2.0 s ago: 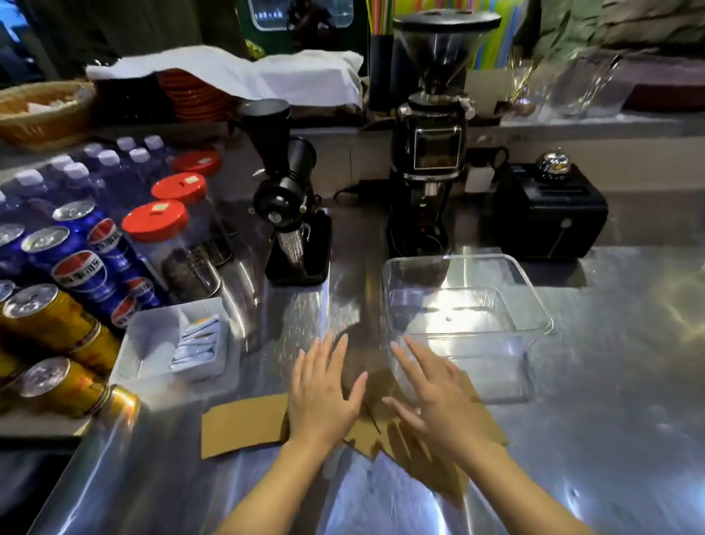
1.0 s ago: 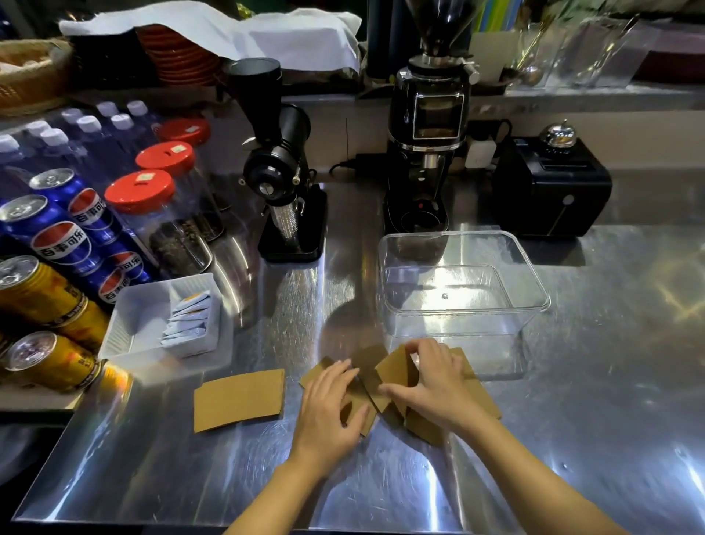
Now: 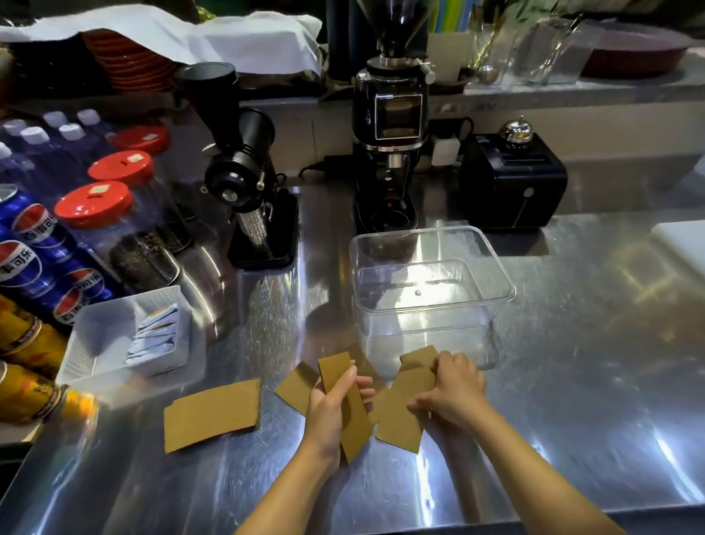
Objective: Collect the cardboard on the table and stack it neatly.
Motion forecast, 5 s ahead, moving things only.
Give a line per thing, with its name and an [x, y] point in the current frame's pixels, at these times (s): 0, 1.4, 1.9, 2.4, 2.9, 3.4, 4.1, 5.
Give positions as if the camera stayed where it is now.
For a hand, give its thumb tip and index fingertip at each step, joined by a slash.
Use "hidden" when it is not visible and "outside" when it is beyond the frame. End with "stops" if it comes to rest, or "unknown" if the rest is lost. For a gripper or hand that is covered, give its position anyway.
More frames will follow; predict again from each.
brown cardboard sleeve: [403, 409] [378, 407] [366, 407] hidden hidden hidden hidden hidden
brown cardboard sleeve: [423, 363] [437, 381] [414, 377] [342, 413] [303, 427] [290, 429] hidden hidden
brown cardboard sleeve: [368, 373] [368, 373] [368, 373] [368, 373] [346, 382] [351, 387] [273, 414] [240, 410]
brown cardboard sleeve: [300, 389] [300, 389] [300, 389] [300, 389] [300, 389] [300, 389] hidden [313, 383]
left hand: [356, 368]/[363, 367] [380, 380]/[395, 379] [372, 373]/[392, 378] [348, 385]/[371, 383] [313, 389]/[337, 388] [310, 390]/[329, 387] [304, 386]/[331, 384] [282, 382]/[307, 381]
right hand: [403, 400]/[434, 366] [422, 400]/[454, 379] [408, 372]/[423, 375] [355, 396]/[366, 399] [351, 406]/[384, 374] [373, 385]/[379, 385] [315, 408]/[316, 389] [340, 395]/[356, 381]

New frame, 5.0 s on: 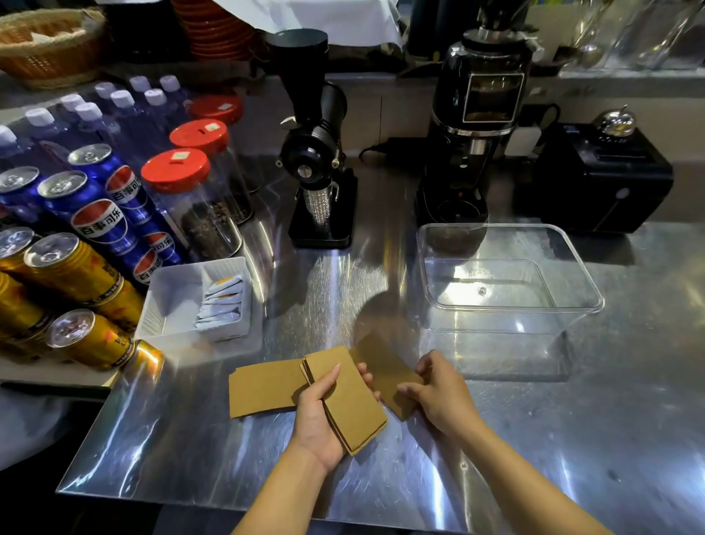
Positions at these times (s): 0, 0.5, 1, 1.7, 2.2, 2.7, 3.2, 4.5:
brown cardboard sleeve: [347, 397] [363, 398] hidden hidden hidden hidden hidden hidden
brown cardboard sleeve: [386, 373] [385, 363] [385, 389] [427, 368] [438, 371] [445, 376] stops
left hand: [346, 366]/[369, 368] [360, 349]/[386, 353] [395, 375]/[394, 368] [414, 374]/[393, 359] [398, 345]/[405, 359] [406, 353]/[399, 334] [401, 352]/[406, 343] [397, 388]/[398, 381]
right hand: [399, 386]/[417, 375] [395, 378]/[410, 364] [398, 385]/[404, 387] [439, 373]/[443, 365] [441, 368]/[444, 364] [457, 359]/[454, 350] [451, 356]/[445, 355] [452, 361]/[447, 365]

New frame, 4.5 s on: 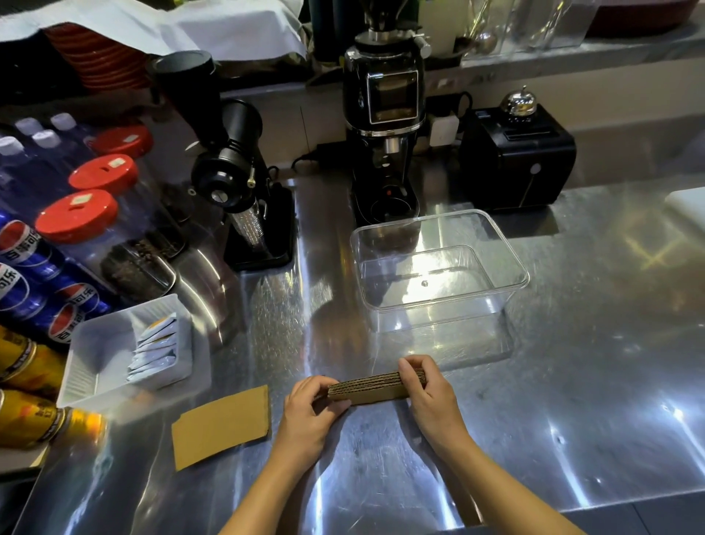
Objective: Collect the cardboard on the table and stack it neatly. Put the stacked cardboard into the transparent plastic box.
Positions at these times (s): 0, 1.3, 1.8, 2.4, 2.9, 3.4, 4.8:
small stack of brown cardboard sleeves: [220, 426] [220, 426] [220, 426] [213, 443] [213, 443] [210, 451] [223, 444]
brown cardboard sleeve: [374, 388] [235, 398] [223, 422] [223, 427] hidden hidden hidden
left hand: [350, 400]/[348, 393] [200, 413]/[189, 399] [181, 436]/[173, 428] [203, 455]/[199, 439] [212, 462]/[191, 433] [183, 420]/[197, 440] [220, 468]/[201, 442]
right hand: [398, 361]/[394, 366] [272, 386]/[276, 374] [256, 409]/[262, 399] [257, 425]/[262, 397] [266, 437]/[241, 414] [243, 392]/[240, 414] [244, 426]/[248, 402]

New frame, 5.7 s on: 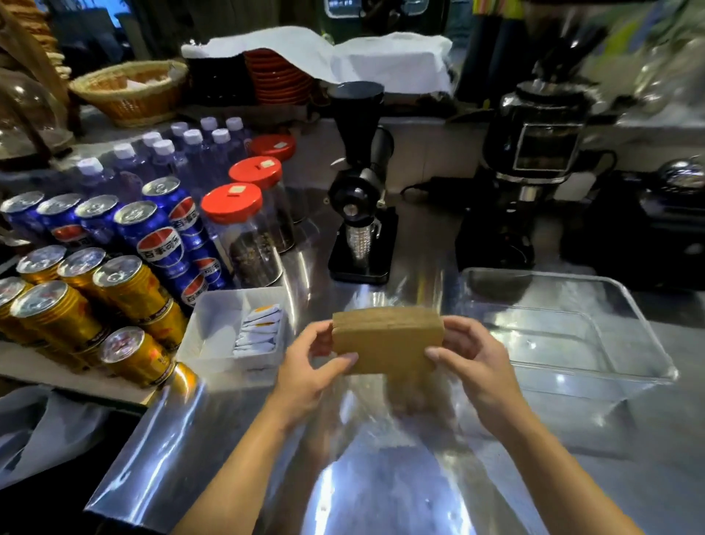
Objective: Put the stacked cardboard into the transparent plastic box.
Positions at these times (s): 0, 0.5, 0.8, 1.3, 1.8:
small stack of brown cardboard sleeves: [388, 342] [542, 291] [551, 300] [533, 309] [529, 312]
left hand: [356, 359]/[349, 328] [508, 291]/[504, 276] [522, 294]/[517, 299] [507, 306]/[509, 309] [505, 305]/[502, 317]
right hand: [427, 355]/[435, 324] [579, 297]/[584, 284] [583, 305]/[593, 301] [560, 315]/[568, 314] [555, 309]/[562, 312]

